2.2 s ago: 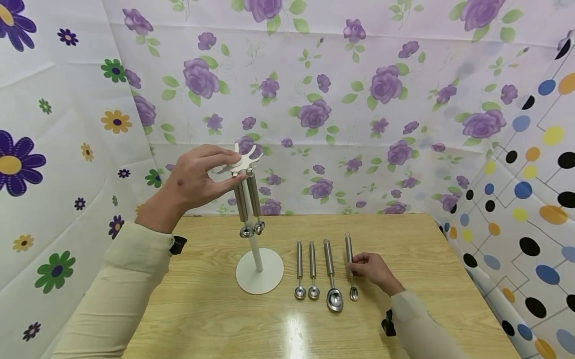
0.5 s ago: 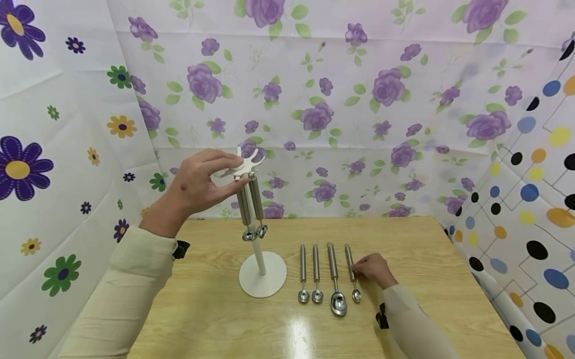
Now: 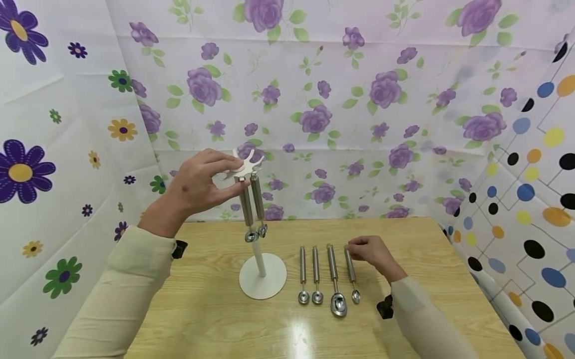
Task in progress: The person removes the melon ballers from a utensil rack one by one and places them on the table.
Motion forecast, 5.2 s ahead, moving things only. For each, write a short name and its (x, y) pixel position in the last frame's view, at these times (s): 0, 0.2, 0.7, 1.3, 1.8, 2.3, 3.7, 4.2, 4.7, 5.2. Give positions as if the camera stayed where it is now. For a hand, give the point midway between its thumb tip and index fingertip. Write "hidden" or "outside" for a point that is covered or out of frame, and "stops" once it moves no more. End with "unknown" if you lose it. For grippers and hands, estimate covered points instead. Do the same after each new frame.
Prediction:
round steel melon baller: (259, 203) (259, 203) (259, 203) (259, 203) (259, 203) (260, 199) (278, 192) (301, 211) (324, 222) (344, 232)
right hand: (342, 243) (338, 234) (328, 215) (300, 205) (275, 201) (257, 196) (276, 192) (299, 210) (319, 222) (338, 231)

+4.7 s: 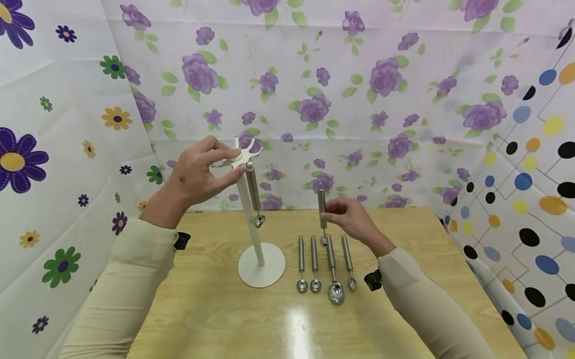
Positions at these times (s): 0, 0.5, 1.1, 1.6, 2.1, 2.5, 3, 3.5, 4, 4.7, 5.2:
round steel melon baller: (323, 212) (342, 222) (355, 237) (360, 248) (362, 254) (363, 258) (362, 260) (361, 260) (363, 265) stops
right hand: (317, 213) (336, 222) (349, 235) (353, 244) (355, 248) (355, 250) (355, 256) (355, 256) (356, 243) (328, 224) (301, 216)

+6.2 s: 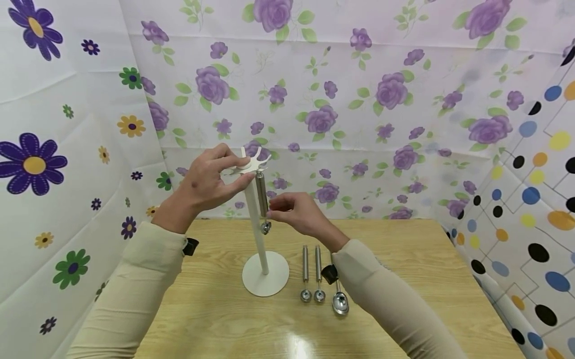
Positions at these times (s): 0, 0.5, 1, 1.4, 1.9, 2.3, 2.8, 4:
round steel melon baller: (262, 199) (262, 199) (265, 197) (280, 199) (311, 214) (328, 230) (359, 242) (382, 268)
right hand: (264, 209) (258, 212) (262, 211) (275, 213) (304, 227) (321, 241) (350, 249) (375, 273)

